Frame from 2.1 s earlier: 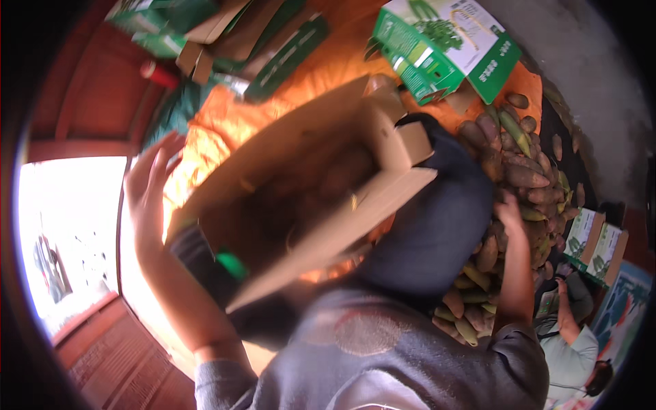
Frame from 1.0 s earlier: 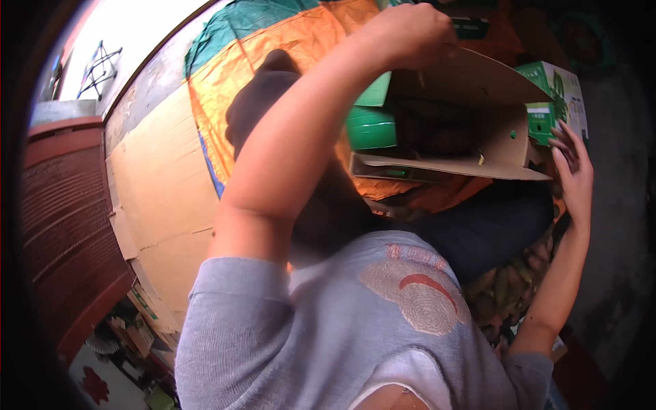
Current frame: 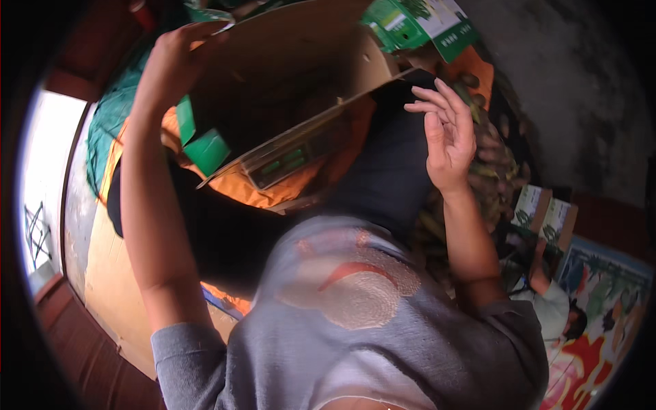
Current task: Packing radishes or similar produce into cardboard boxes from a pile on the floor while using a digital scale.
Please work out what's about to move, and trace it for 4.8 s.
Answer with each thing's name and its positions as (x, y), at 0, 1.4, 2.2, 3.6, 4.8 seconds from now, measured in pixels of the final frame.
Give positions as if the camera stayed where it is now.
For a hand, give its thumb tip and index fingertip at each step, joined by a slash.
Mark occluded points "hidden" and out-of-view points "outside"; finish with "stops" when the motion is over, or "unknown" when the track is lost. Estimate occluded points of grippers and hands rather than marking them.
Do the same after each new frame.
long green radish with root tip: hidden (464, 193) (530, 84) hidden hidden
left hand: (219, 35)/(222, 23) (89, 130)/(94, 150) (96, 36)/(99, 25) (105, 48)/(114, 53) (88, 117)/(88, 109)
right hand: (433, 117)/(440, 83) (461, 198)/(464, 186) (560, 108)/(570, 101) (459, 195)/(466, 185) (442, 204)/(460, 203)

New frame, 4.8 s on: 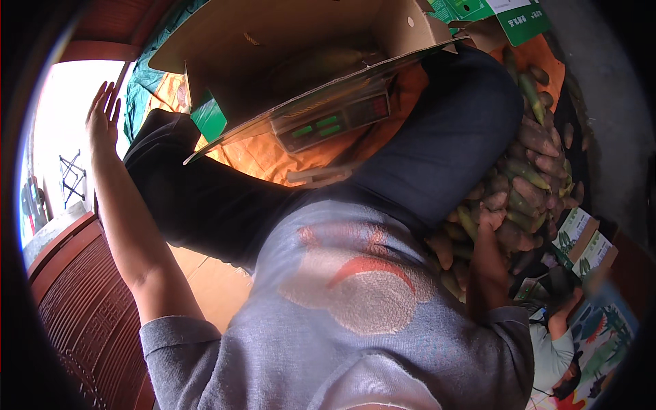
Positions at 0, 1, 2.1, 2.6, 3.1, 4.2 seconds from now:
plump muddy radish: (494, 203) outside hidden hidden hidden hidden
thick brown radish: hidden hidden hidden hidden (441, 235) (567, 7)
left hand: (104, 93)/(106, 84) (198, 22)/(202, 3) (134, 16)/outside (95, 58)/(117, 47) (100, 70)/(123, 52) (184, 20)/(190, 5)
right hand: (483, 202)/(503, 206) (328, 11)/outside (538, 122)/(542, 104) (456, 229)/(463, 220) (432, 249)/(449, 231) unknown

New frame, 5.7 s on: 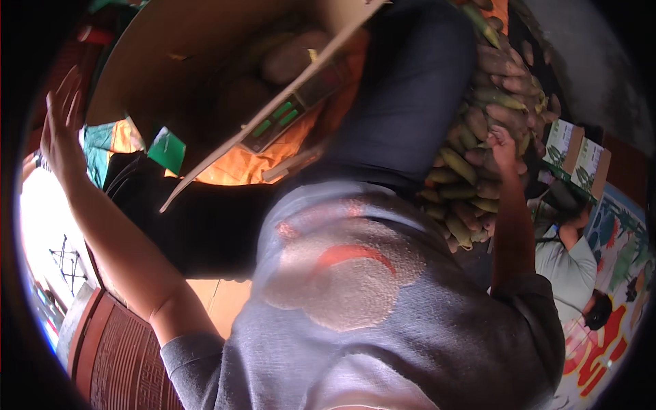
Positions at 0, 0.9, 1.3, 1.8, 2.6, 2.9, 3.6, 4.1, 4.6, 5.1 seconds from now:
open green printed cardboard box: (231, 77) (231, 77) (231, 77) (231, 77) (224, 65) (232, 64) (108, 97) (108, 268) (210, 332) (220, 339)
green radish with thin root: hidden hidden (454, 133) (500, 84) (429, 142) hidden hidden hidden hidden hidden
right hand: (490, 133)/(492, 124) (412, 152)/(416, 138) (434, 148)/(441, 138) (514, 81)/(523, 80) (362, 5)/outside (324, 75)/(288, 51) (118, 29)/(102, 48) (92, 261)/(96, 261) (215, 346)/(216, 345) (49, 213)/(41, 212)

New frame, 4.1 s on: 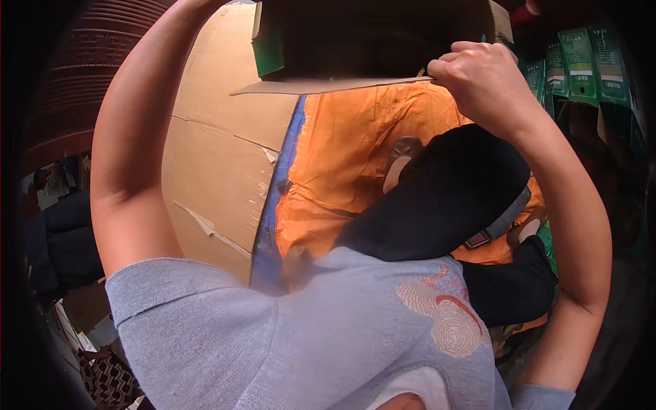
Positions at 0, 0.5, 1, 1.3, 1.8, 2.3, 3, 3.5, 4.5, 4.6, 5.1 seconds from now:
open green printed cardboard box: (374, 41) (224, 157) (216, 170) (216, 170) (216, 170) (216, 170) (216, 170) hidden hidden hidden hidden
green and white radish carton: (549, 246) (549, 246) (549, 246) (549, 246) (549, 246) (549, 246) (590, 265) (603, 281) (546, 231) (526, 211) (511, 191)
left hand: outside (166, 102)/(163, 102) (187, 94)/(192, 86) (286, 158)/(284, 149) (321, 165)/(325, 150) (357, 165)/(358, 151) (576, 29)/(579, 24) (584, 160)/(590, 144) (553, 149)/(555, 132) (550, 145)/(552, 128) (534, 112)/(534, 109)
right hand: (459, 76)/(454, 80) (258, 205)/(257, 203) (584, 182)/(589, 155) (582, 294)/(591, 284) (577, 318)/(584, 315) (545, 303)/(543, 302) (590, 303)/(590, 303) unknown

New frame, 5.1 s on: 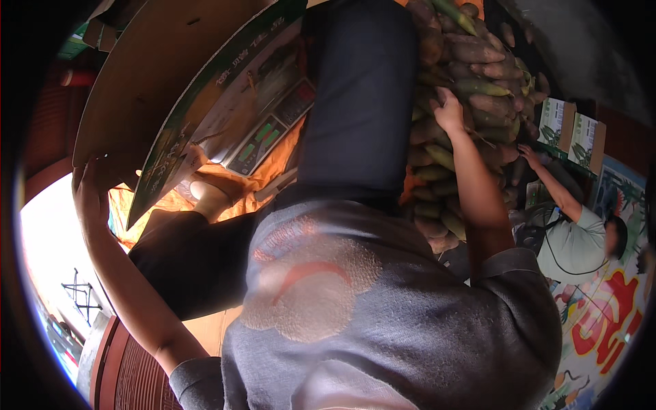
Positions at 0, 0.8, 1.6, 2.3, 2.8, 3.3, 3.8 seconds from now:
green and white radish carton: (200, 97) (211, 71) (229, 91) (233, 90) (212, 88) (189, 93) (208, 90)
dark green radish: (433, 96) (441, 82) hidden hidden hidden hidden hidden
tapered green radish: hidden hidden hidden hidden (441, 138) (455, 124) (454, 131)
left hand: (92, 159)/(93, 146) (92, 135)/(85, 125) (92, 138)/(95, 139) (94, 133)/(94, 131) (83, 132)/(85, 124) (74, 152)/(78, 140) (78, 138)/(84, 133)
right hand: (430, 98)/(438, 85) (430, 93)/(445, 78) (180, 129)/(162, 123) (119, 90)/(108, 84) (450, 40)/(455, 28) (430, 138)/(443, 136) (441, 130)/(446, 136)

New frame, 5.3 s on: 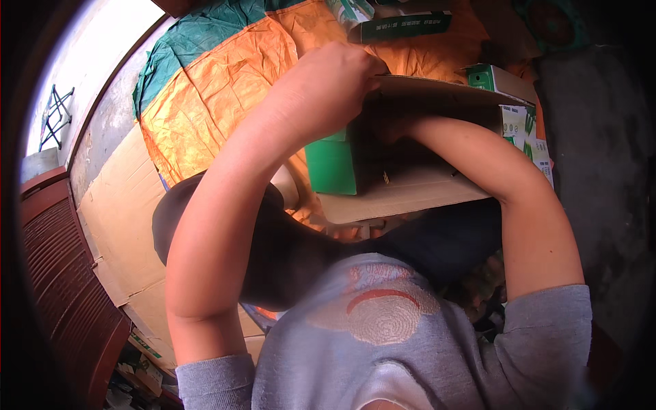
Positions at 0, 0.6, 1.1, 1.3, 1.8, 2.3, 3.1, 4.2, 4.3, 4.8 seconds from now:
green and white radish carton: (410, 149) (378, 132) (375, 121) (369, 119) (397, 121) (413, 130) (415, 156) (393, 126) stops
large dirt-covered radish: hidden hidden (445, 292) (443, 285) (462, 273) (597, 202) hidden hidden hidden hidden
left hand: (372, 80)/(372, 73) (354, 65)/(353, 51) (348, 58)/(337, 44) (343, 56)/(332, 45) (376, 69)/(358, 52) (411, 70)/(407, 49) (395, 74)/(390, 75) outside outside outside
right hand: (382, 133)/(361, 119) (565, 182)/(567, 160) (444, 281)/(462, 269) (439, 294)/(456, 275) (451, 279)/(471, 271) (585, 215)/(618, 193) (419, 142)/(400, 131) (437, 267)/(444, 259) (426, 284)/(438, 274) (416, 292)/(435, 281)

